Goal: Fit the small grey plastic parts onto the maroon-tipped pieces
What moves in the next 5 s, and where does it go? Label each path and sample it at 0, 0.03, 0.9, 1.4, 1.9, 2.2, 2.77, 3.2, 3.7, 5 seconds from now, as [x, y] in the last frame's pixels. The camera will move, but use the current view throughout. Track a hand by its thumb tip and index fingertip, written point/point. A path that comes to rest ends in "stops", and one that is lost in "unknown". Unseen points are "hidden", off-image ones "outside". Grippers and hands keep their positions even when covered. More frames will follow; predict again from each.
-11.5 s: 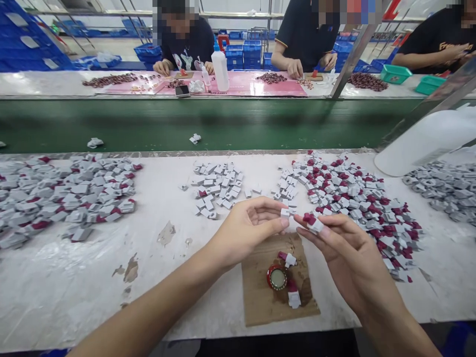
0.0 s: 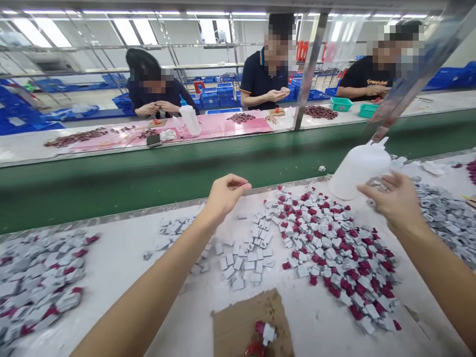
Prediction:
maroon-tipped grey piece: hidden hidden [279, 325] outside outside outside [276, 309] [275, 298] [261, 304] [204, 189]
small grey plastic part: hidden hidden [252, 236] [235, 240] [234, 272] [228, 281] [225, 288] [238, 287] [248, 300] [200, 191]
maroon-tipped grey piece: [322, 169] [322, 169] [322, 169] [322, 169] [322, 169] [322, 169] [322, 169] [322, 169] [322, 169] [220, 188]
left hand: [251, 187]/[247, 188] [252, 191]/[247, 193] [260, 233]/[258, 232] [243, 239]/[248, 228] [244, 261]/[246, 251] [242, 276]/[244, 261] [253, 269]/[241, 263] [257, 271]/[255, 265] [267, 294]/[259, 279] [206, 191]/[203, 191]

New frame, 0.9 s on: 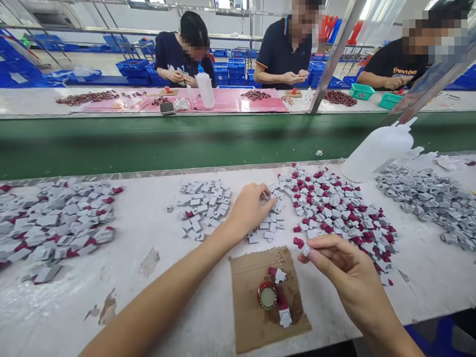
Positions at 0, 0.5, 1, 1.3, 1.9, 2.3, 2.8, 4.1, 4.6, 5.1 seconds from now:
maroon-tipped grey piece: [302, 247] [281, 302] [277, 302] [280, 299] [296, 241] [295, 236] [287, 233] [221, 157] [110, 165] [110, 165]
small grey plastic part: [268, 197] [253, 198] [256, 218] [252, 222] [257, 216] [263, 224] [274, 230] [216, 158] [104, 167] [104, 167]
maroon-tipped grey piece: [319, 153] [319, 153] [319, 153] [319, 153] [319, 153] [319, 153] [319, 153] [235, 158] [273, 197] [285, 255]
left hand: [272, 199]/[271, 198] [258, 201]/[263, 193] [260, 216]/[262, 209] [259, 227]/[260, 218] [274, 216]/[261, 213] [274, 221]/[270, 220] [284, 237]/[274, 230] [220, 160]/[217, 160] [228, 201]/[226, 198] [283, 260]/[285, 258]
right hand: [308, 250]/[307, 249] [297, 304]/[293, 308] [290, 306]/[287, 314] [293, 298]/[291, 302] [307, 233]/[312, 229] [302, 231]/[306, 228] [293, 232]/[293, 233] [225, 159]/[227, 156] [267, 193]/[270, 194] [287, 260]/[283, 255]

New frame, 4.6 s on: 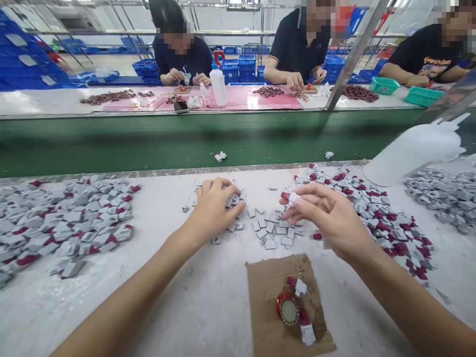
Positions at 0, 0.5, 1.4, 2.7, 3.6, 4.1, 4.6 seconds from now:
maroon-tipped grey piece: [291, 199] [315, 283] [311, 323] [331, 252] [304, 248] [223, 154] [208, 174]
small grey plastic part: hidden hidden [263, 227] [311, 245] [292, 240] [219, 159] [216, 162]
maroon-tipped grey piece: [329, 155] [329, 155] [329, 155] [329, 155] [329, 155] [235, 159] [292, 179]
left hand: [243, 202]/[240, 198] [308, 271]/[309, 269] [262, 216]/[258, 213] [305, 232]/[301, 223] [293, 231]/[289, 226] [222, 161]/[221, 160] [240, 173]/[237, 165]
right hand: [290, 197]/[291, 197] [314, 272]/[308, 266] [323, 327]/[313, 329] [326, 236]/[321, 234] [295, 223]/[289, 221] [227, 155]/[231, 151] [287, 180]/[290, 175]

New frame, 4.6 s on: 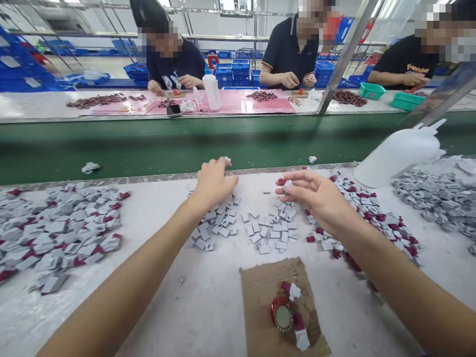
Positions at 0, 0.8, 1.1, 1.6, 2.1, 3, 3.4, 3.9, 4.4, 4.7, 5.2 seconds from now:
small grey plastic part: [190, 175] [46, 237] stops
maroon-tipped grey piece: [285, 184] [305, 284] [307, 321] [297, 332] [316, 297] [326, 251] [312, 258] [212, 161] [235, 158] [226, 161] [226, 161]
small grey plastic part: hidden hidden [267, 197] [254, 207] [256, 206] [314, 248] [300, 252] [205, 164] [232, 162] [212, 167] [146, 184]
maroon-tipped grey piece: [312, 159] [312, 159] [312, 159] [312, 159] [312, 159] [312, 159] [312, 159] [223, 167] hidden hidden hidden
maroon-tipped grey piece: hidden [362, 169] [362, 169] [362, 169] [362, 169] [362, 169] [362, 169] [362, 169] [277, 155] [306, 169] [352, 236]
left hand: [235, 179]/[232, 171] [277, 233]/[280, 227] [262, 196]/[269, 192] [255, 206]/[258, 205] [257, 205]/[259, 203] [309, 246]/[301, 237] [302, 255]/[294, 247] [212, 167]/[210, 161] [236, 167]/[236, 164] [232, 181]/[234, 172] [281, 220]/[277, 210]
right hand: [280, 186]/[283, 181] [311, 284]/[306, 281] [318, 324]/[308, 323] [311, 339]/[300, 341] [321, 292]/[318, 289] [316, 244]/[313, 238] [301, 255]/[300, 250] [226, 172]/[220, 163] [283, 160]/[279, 163] [307, 175]/[303, 176] [359, 231]/[349, 224]

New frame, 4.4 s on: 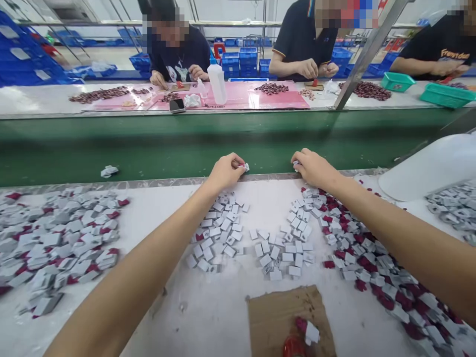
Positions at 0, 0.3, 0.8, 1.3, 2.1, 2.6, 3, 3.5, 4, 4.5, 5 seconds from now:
maroon-tipped grey piece: [245, 167] [124, 199] stops
small grey plastic part: [240, 168] [218, 176] [137, 208] stops
maroon-tipped grey piece: [297, 165] [333, 186] [417, 299] outside outside outside outside outside outside [249, 167] [203, 208]
small grey plastic part: hidden hidden [309, 262] outside [294, 347] [271, 334] [320, 353] [348, 356] [340, 347] [242, 167] [198, 209]
maroon-tipped grey piece: hidden [396, 170] [396, 170] [396, 170] [396, 170] [396, 170] [396, 170] [396, 170] [396, 170] [291, 166] [289, 190]
left hand: [244, 171]/[244, 168] [241, 189]/[242, 177] [302, 251]/[296, 235] [373, 334]/[349, 305] [296, 315]/[288, 299] [278, 296]/[272, 286] [318, 320]/[301, 290] [343, 327]/[329, 301] [341, 328]/[334, 311] [244, 170]/[244, 167] [271, 187]/[277, 174]
right hand: [297, 165]/[292, 167] [327, 186]/[321, 185] [411, 280]/[389, 261] [369, 339]/[370, 336] outside outside [361, 344]/[357, 334] [353, 318]/[347, 303] [345, 327]/[339, 320] [286, 168]/[286, 162] [295, 191]/[294, 187]

